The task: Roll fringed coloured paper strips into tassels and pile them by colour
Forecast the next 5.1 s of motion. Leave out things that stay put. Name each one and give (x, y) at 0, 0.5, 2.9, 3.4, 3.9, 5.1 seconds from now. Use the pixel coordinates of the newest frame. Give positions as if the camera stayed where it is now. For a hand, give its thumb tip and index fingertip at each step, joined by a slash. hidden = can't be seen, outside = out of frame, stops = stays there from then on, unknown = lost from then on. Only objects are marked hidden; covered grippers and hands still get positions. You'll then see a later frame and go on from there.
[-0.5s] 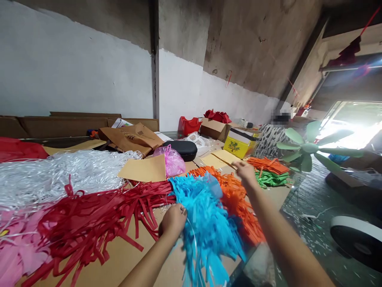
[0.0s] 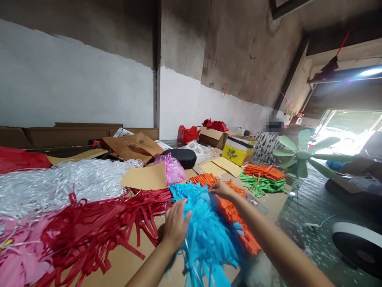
blue fringed paper strip: (200, 194) (203, 161) hidden outside outside outside
left hand: (189, 209)/(187, 199) (181, 199)/(182, 197) unknown
right hand: (206, 187)/(209, 189) (207, 161)/(206, 166) (183, 249)/(184, 228) outside outside outside

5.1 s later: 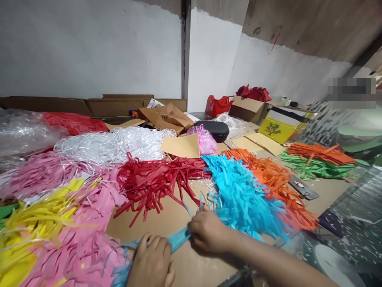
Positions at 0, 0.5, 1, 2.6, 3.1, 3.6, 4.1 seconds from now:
right hand: (195, 240)/(192, 238) (189, 235)/(191, 234) (188, 234)/(191, 233) (190, 228)/(192, 226) (188, 225)/(191, 229) (180, 236)/(184, 236) (188, 228)/(191, 227)

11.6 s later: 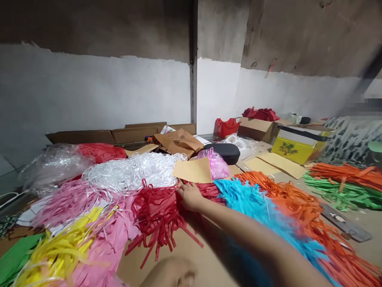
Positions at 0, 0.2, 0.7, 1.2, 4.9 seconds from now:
dark red fringed paper strip: hidden hidden (175, 190) (176, 197) outside
right hand: (180, 200)/(179, 193) (171, 186)/(174, 185) (180, 183)/(182, 181) (176, 187)/(176, 190) (217, 280)/outside

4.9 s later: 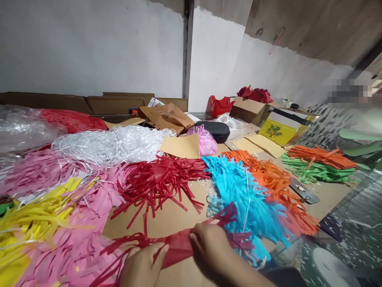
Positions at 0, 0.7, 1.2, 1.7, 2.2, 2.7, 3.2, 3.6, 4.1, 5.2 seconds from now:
dark red fringed paper strip: (177, 246) (177, 245) (178, 243) (178, 239) (180, 239) (176, 242) (175, 244) (176, 243) (180, 238) (176, 240)
left hand: (160, 247)/(164, 251) (160, 240)/(160, 249) (168, 260)/(174, 254) (161, 247)/(170, 246) (163, 251)/(170, 252) (165, 252)/(170, 252) (162, 255)/(164, 258) (160, 242)/(163, 251) (171, 246)/(171, 248) (165, 252)/(171, 249)
right hand: (195, 235)/(197, 242) (192, 230)/(192, 234) (192, 255)/(188, 250) (190, 245)/(193, 240) (201, 232)/(202, 238) (186, 244)/(187, 244) (188, 236)/(192, 237) (188, 228)/(191, 229) (188, 230)/(188, 231) (185, 234)/(187, 234)

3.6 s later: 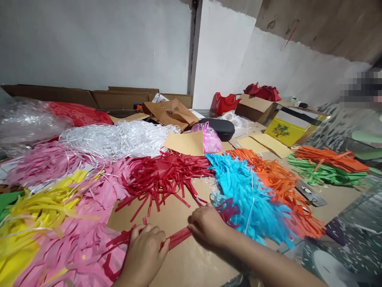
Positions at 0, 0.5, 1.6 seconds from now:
left hand: (163, 235)/(166, 243) (174, 239)/(174, 241) (168, 245)/(174, 242)

